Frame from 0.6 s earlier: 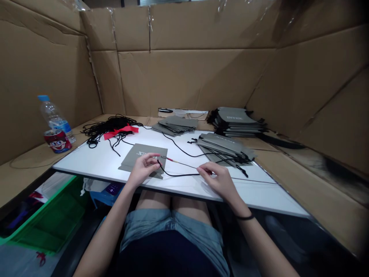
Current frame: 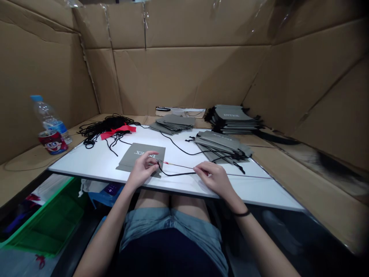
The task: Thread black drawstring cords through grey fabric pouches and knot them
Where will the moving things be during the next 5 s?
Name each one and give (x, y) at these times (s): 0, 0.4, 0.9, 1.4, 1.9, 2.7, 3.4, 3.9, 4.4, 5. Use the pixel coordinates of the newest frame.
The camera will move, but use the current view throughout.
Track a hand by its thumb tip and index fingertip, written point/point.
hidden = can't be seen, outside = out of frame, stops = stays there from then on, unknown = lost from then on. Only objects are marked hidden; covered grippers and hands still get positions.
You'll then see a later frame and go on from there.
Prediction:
black drawstring cord: (184, 174) (184, 172) (182, 172) (182, 171) (182, 166) (182, 163) (182, 166) (182, 172) (179, 174) (179, 173)
left hand: (159, 165)/(158, 155) (159, 164)/(158, 156) (157, 165)/(158, 157) (158, 165)/(160, 158) (158, 165)/(158, 157) (157, 166)/(156, 155) (155, 159)/(155, 159) (150, 169)/(154, 168) (147, 171)/(150, 170) (148, 172)/(151, 171)

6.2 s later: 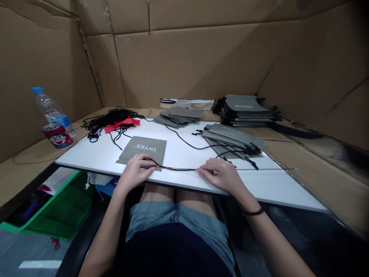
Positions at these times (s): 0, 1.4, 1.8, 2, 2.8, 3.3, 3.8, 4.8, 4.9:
grey INTEX fabric pouch: (142, 152) (144, 152) (146, 152) (146, 151) (150, 151) (154, 152) stops
long red-tipped threading needle: (225, 169) (224, 170) (224, 170) (225, 170) (227, 171) (228, 170) (229, 170) (230, 173) (233, 172)
left hand: (154, 167)/(157, 166) (155, 168)/(159, 168) (156, 170)/(161, 168) (155, 169)/(162, 167) (160, 166)/(163, 168) (163, 166)/(165, 170) (163, 165)/(167, 168) (163, 165)/(170, 166) (162, 165)/(168, 165)

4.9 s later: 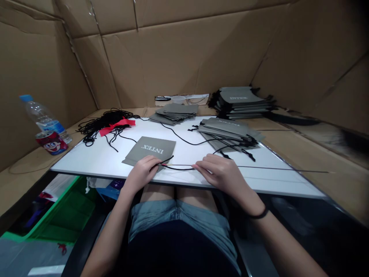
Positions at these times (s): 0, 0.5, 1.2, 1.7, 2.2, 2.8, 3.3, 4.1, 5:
grey INTEX fabric pouch: (150, 152) (152, 152) (152, 152) (154, 152) (154, 151) (153, 150) (163, 153) (159, 146) (157, 153)
black drawstring cord: (184, 169) (186, 171) (186, 169) (195, 167) (197, 167) (196, 168) (199, 162) (194, 162) (185, 171)
long red-tipped threading needle: (228, 166) (236, 171) (233, 172) (239, 176) (238, 174) (231, 180) (214, 185) (199, 177) (193, 175)
left hand: (158, 164)/(164, 164) (159, 166)/(164, 167) (158, 166)/(165, 166) (156, 166)/(163, 165) (157, 165)/(161, 167) (156, 165)/(156, 163) (168, 170)/(168, 170) (129, 146)/(131, 154) (133, 145)/(139, 151)
right hand: (196, 165)/(200, 172) (200, 169)/(202, 177) (196, 170)/(197, 176) (204, 171)/(209, 181) (200, 170)/(206, 179) (200, 173)/(208, 184) (190, 178)/(195, 188) (197, 174)/(195, 180) (189, 175)/(188, 183)

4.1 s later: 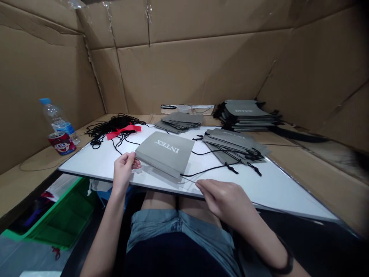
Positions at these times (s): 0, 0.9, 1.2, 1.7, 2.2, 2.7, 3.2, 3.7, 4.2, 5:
grey INTEX fabric pouch: (165, 154) (163, 161) (165, 158) (168, 160) (159, 158) (166, 160) (165, 161) (167, 160) (180, 153) (194, 142)
black drawstring cord: (199, 172) (190, 181) (193, 180) (196, 178) (194, 174) (191, 176) (191, 178) (201, 179) (208, 173) (228, 170)
long red-tipped threading needle: (205, 188) (199, 186) (199, 187) (200, 185) (194, 178) (192, 177) (192, 177) (197, 174) (206, 166) (232, 158)
black drawstring cord: (196, 153) (196, 153) (196, 153) (196, 153) (196, 153) (196, 153) (196, 153) (196, 153) (196, 153) (180, 146)
left hand: (136, 151)/(137, 160) (141, 152)/(145, 157) (150, 153)/(153, 162) (161, 155)/(159, 168) (149, 152)/(150, 163) (156, 154)/(160, 163) (133, 149)/(134, 148) (130, 152)/(132, 155) (137, 155)/(135, 147) (168, 133)/(169, 133)
right hand: (202, 185)/(199, 191) (194, 185)/(192, 193) (193, 186)/(190, 191) (193, 184)/(191, 190) (199, 178)/(209, 191) (195, 177)/(203, 189) (197, 177)/(208, 191) (203, 172)/(219, 190) (213, 166)/(225, 185) (240, 158)/(253, 182)

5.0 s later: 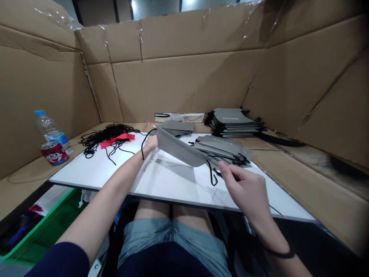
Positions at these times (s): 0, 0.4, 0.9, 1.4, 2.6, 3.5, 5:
grey INTEX fabric pouch: (180, 149) (183, 150) (184, 148) (180, 153) (177, 157) (176, 158) (166, 165)
black drawstring cord: (211, 175) (216, 176) (214, 176) (207, 176) (202, 178) (203, 178) (195, 180)
long red-tipped threading needle: (213, 164) (217, 166) (214, 164) (203, 166) (199, 171) (199, 170) (193, 177)
black drawstring cord: (169, 152) (168, 151) (168, 157) (160, 157) (154, 159) (150, 160) (119, 151)
left hand: (160, 141)/(162, 141) (162, 144)/(162, 142) (146, 150)/(146, 151) (145, 144)/(147, 145) (146, 144)/(148, 143) (139, 139)/(146, 148) (147, 162)/(150, 161)
right hand: (220, 164)/(233, 186) (224, 163)/(237, 185) (220, 162)/(232, 181) (209, 166)/(217, 183) (203, 171)/(214, 185) (203, 171)/(212, 184) (198, 178)/(211, 190)

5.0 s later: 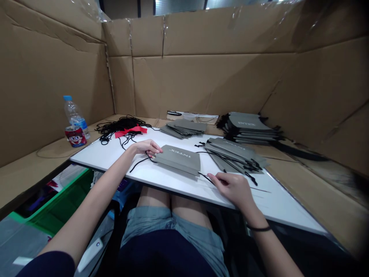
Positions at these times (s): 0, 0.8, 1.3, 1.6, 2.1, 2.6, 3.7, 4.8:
black drawstring cord: (205, 177) (210, 180) (212, 180) (214, 180) (211, 180) (209, 181) (215, 178) (210, 178)
long red-tipped threading needle: (204, 174) (206, 174) (206, 171) (207, 172) (206, 174) (206, 175) (217, 171) (211, 172)
black drawstring cord: (135, 141) (136, 142) (145, 156) (145, 156) (144, 153) (142, 153) (135, 140) (137, 141)
left hand: (160, 155)/(162, 154) (162, 158)/(163, 157) (162, 158)/(162, 157) (163, 158)/(163, 157) (161, 139)/(165, 157) (158, 164)/(170, 159) (158, 159)/(170, 150) (155, 158)/(168, 145)
right hand: (209, 175)/(220, 188) (214, 173)/(222, 184) (215, 170)/(226, 182) (214, 169)/(222, 180) (213, 171)/(225, 186) (210, 173)/(222, 188) (228, 167)/(229, 177) (226, 172)/(229, 185)

